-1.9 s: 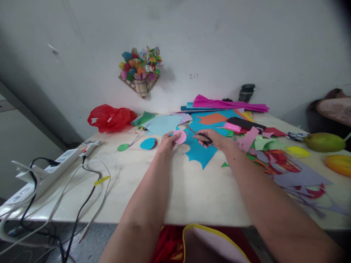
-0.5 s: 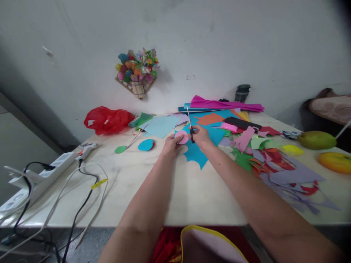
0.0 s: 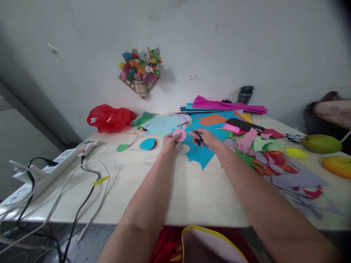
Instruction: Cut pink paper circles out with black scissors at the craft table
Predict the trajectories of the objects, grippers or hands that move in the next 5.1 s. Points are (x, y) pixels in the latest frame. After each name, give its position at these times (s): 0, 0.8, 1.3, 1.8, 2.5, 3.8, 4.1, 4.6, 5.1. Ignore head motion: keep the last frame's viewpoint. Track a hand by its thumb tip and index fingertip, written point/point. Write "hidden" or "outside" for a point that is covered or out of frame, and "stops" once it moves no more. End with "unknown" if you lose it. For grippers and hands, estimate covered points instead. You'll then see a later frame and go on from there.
right hand: (188, 134)/(193, 137) (188, 139)/(192, 144) stops

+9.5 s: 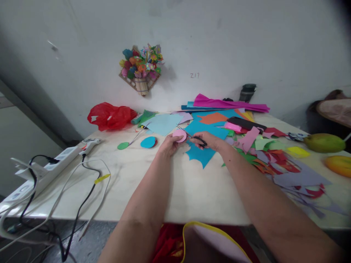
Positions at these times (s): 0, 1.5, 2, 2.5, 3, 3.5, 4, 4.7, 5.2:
black-handled scissors: (194, 138) (194, 138) (195, 138) (195, 138) (195, 138) (195, 138) (195, 138) (198, 135) (195, 129)
pink paper circle: (179, 136) (180, 135) (181, 136) (181, 136) (181, 136) (182, 137) (182, 137) (184, 137) (186, 138)
left hand: (183, 137)/(183, 133) (183, 137)/(184, 135) (185, 138)/(186, 136) (185, 139)/(186, 137) (185, 139)/(185, 137) (185, 139)/(185, 138) (185, 140)/(186, 138) (188, 140)/(188, 138) (192, 141)/(191, 138)
right hand: (189, 140)/(195, 142) (190, 141)/(196, 142) (191, 140)/(197, 142) (191, 141)/(196, 142) (190, 141)/(197, 143) (191, 141)/(197, 142) (192, 143)/(193, 142) (192, 140)/(194, 136) (190, 135)/(192, 130)

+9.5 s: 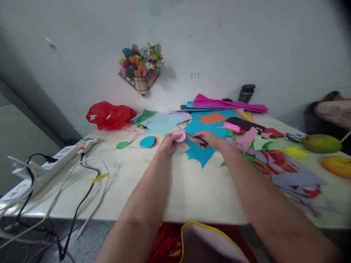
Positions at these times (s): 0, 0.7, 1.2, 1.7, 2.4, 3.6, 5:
black-handled scissors: (195, 138) (194, 137) (195, 137) (195, 137) (194, 138) (193, 148) (193, 148)
right hand: (191, 139)/(194, 142) (190, 140)/(195, 142) (190, 141)/(194, 142) (192, 139)/(193, 141) (189, 142)/(193, 139) (188, 135)/(187, 134) (188, 131)/(190, 136)

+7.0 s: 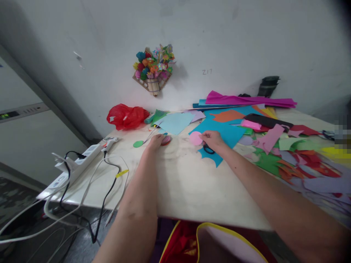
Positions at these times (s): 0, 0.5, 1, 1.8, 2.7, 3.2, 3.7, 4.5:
black-handled scissors: (208, 148) (208, 148) (208, 148) (208, 148) (231, 149) (243, 149) (242, 150) hidden
pink paper circle: (196, 138) (195, 138) (209, 128) (197, 131) (200, 132) (201, 133) (201, 132) (196, 128)
blue paper sheet with scalloped edge: (220, 135) (220, 135) (220, 135) (220, 135) (220, 135) (220, 135) (224, 133) (224, 118)
right hand: (199, 135)/(201, 139) (199, 136)/(201, 140) (213, 127)/(213, 131) (205, 142)/(207, 138) (216, 139)/(214, 136) (239, 137)/(240, 132) (225, 131)/(234, 135) (213, 122)/(210, 123)

